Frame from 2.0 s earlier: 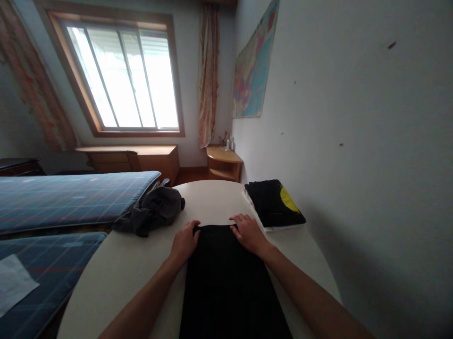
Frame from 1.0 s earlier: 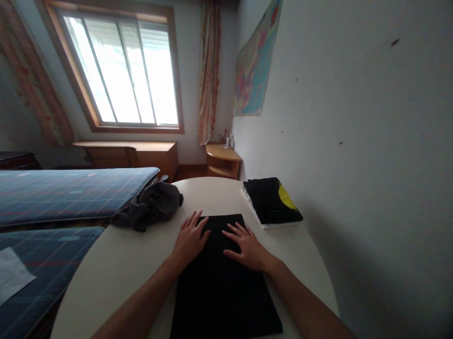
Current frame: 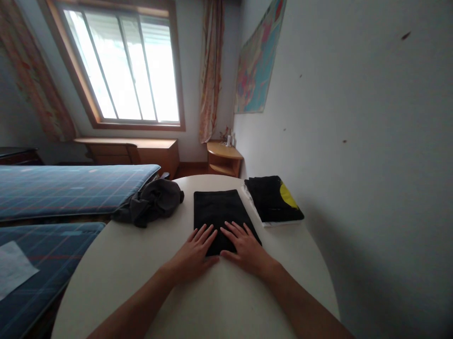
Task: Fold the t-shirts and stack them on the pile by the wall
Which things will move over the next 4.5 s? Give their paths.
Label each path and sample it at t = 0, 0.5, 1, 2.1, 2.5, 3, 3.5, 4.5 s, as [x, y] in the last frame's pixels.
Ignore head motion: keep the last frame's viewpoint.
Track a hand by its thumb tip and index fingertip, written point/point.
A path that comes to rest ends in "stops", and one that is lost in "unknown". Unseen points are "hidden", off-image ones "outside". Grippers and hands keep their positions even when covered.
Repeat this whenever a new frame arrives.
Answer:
plain black t-shirt: [220, 217] [220, 216] [220, 216] [225, 245] [223, 274] [223, 284] [224, 282] [226, 255]
left hand: [217, 255]/[218, 229] [197, 245]/[196, 224] [194, 247]/[195, 235] [215, 255]/[220, 244] [212, 254]/[220, 239] [199, 242]/[203, 231] [196, 244]/[196, 238] [195, 256]/[199, 248]
right hand: [220, 252]/[220, 229] [228, 244]/[230, 225] [230, 254]/[225, 232] [232, 256]/[226, 243] [229, 256]/[222, 243] [238, 239]/[235, 228] [239, 239]/[240, 233] [261, 251]/[255, 245]

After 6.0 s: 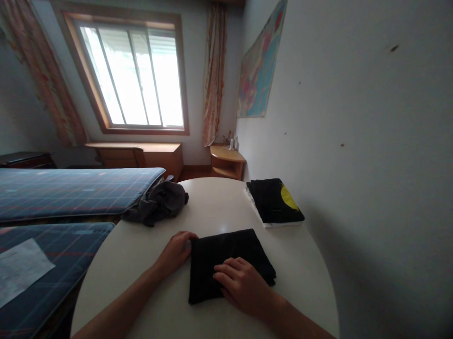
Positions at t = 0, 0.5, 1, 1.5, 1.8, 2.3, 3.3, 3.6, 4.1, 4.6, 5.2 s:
plain black t-shirt: [226, 262] [224, 268] [225, 270] [222, 272] [221, 272] [223, 260] [236, 269] [239, 254] [258, 203] [276, 198] [274, 197]
left hand: [190, 246]/[198, 241] [188, 245]/[196, 241] [223, 254]/[228, 236] [224, 261]/[226, 240] [222, 265]/[227, 243] [211, 245]/[212, 234] [214, 258]/[217, 258] [215, 252]/[219, 245] [212, 250]/[212, 237] stops
right hand: [219, 287]/[213, 280] [208, 286]/[205, 284] [205, 300]/[207, 303] [221, 271]/[229, 245] [223, 297]/[223, 253] [240, 255]/[237, 240] [242, 248]/[252, 252] [245, 233]/[247, 228] [254, 186]/[248, 185] [277, 180]/[273, 177] [258, 185]/[266, 182]

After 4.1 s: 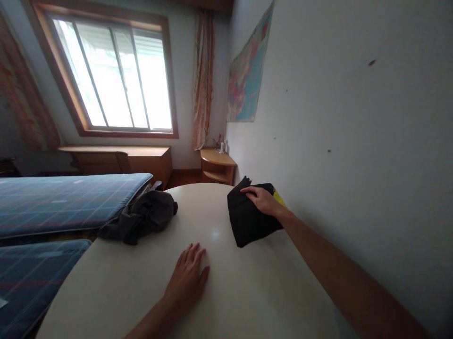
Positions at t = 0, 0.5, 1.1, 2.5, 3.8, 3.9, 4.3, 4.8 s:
plain black t-shirt: [252, 213] [269, 204] stops
gray t-shirt with black lettering: [142, 216] [142, 216] [142, 216] [170, 225] [198, 234] [196, 234] [206, 250] [203, 249]
left hand: [204, 267]/[204, 251] [204, 267]/[205, 252] [203, 268]/[205, 253] [191, 242]/[199, 235] [179, 233]/[179, 221] [188, 239]/[183, 222] [189, 237]/[190, 225] [184, 231]/[171, 212]
right hand: [247, 194]/[240, 192] [269, 186]/[265, 182] [251, 191]/[258, 187] [215, 253]/[215, 227] [240, 224]/[237, 210] [231, 234]/[227, 219] [244, 221]/[242, 216] [225, 242]/[222, 223]

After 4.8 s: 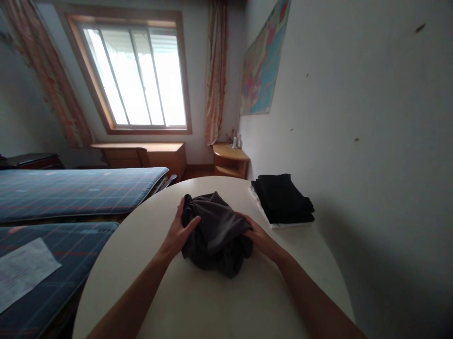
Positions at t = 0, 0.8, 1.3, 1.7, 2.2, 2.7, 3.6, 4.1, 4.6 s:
gray t-shirt with black lettering: [217, 234] [214, 234] [217, 238] [231, 254] [205, 276] [205, 270] [200, 249] [200, 255] [226, 252]
left hand: [198, 216]/[186, 199] [203, 232]/[208, 228] [208, 243]/[211, 217] [191, 212]/[202, 218] [212, 241]/[214, 231] [194, 210]/[191, 213] [184, 212]/[182, 209] [197, 217]/[195, 212] unknown
right hand: [238, 228]/[234, 212] [229, 257]/[236, 215] [243, 223]/[243, 211] [246, 220]/[240, 215] [211, 284]/[200, 275] [228, 254]/[226, 238] [231, 237]/[233, 214] [218, 253]/[214, 242] [264, 219]/[267, 235]

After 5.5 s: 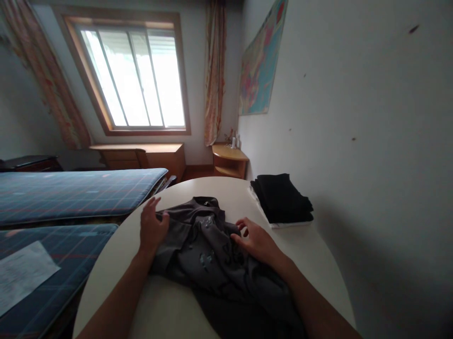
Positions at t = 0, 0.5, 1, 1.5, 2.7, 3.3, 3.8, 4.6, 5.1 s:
gray t-shirt with black lettering: [215, 261] [218, 257] [219, 255] [217, 253] [207, 220] [206, 218] [213, 227] [211, 246] [212, 254]
left hand: [165, 212]/[160, 199] [187, 232]/[186, 216] [184, 232]/[180, 220] [186, 245]/[192, 247] [171, 218]/[174, 216] [183, 237]/[194, 236] [175, 219]/[180, 224] [200, 306]/[200, 310] [213, 266]/[216, 265]
right hand: [233, 238]/[235, 231] [253, 201]/[249, 197] [233, 220]/[235, 209] [233, 239]/[231, 237] [257, 212]/[248, 210] [268, 212]/[260, 210] [282, 225]/[265, 225] [261, 311]/[260, 310] [240, 275]/[229, 254]

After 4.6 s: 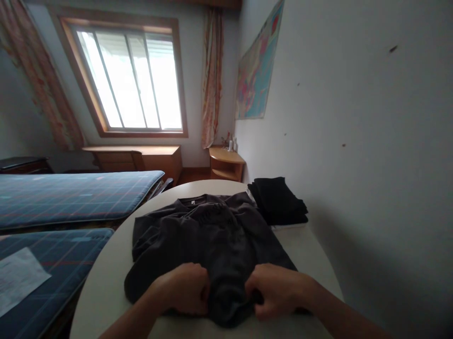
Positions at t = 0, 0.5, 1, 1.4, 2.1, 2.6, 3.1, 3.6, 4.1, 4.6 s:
gray t-shirt with black lettering: [210, 250] [211, 257] [206, 266] [205, 258] [205, 241] [200, 244] [197, 253] [195, 253] [198, 252] [200, 252]
left hand: [200, 309]/[200, 313] [212, 269]/[216, 268] [176, 238]/[171, 235] [188, 216]/[176, 212] [189, 200]/[182, 199] [171, 207]/[171, 206] [159, 223]/[154, 219] [160, 219]/[155, 215] [176, 223]/[176, 217] [184, 234]/[183, 221]
right hand: [259, 312]/[258, 311] [239, 277]/[228, 257] [241, 302]/[238, 267] [221, 229]/[225, 218] [213, 203]/[218, 198] [219, 208]/[221, 204] [212, 229]/[213, 220] [219, 227]/[217, 222] [206, 259]/[203, 255] [200, 313]/[198, 311]

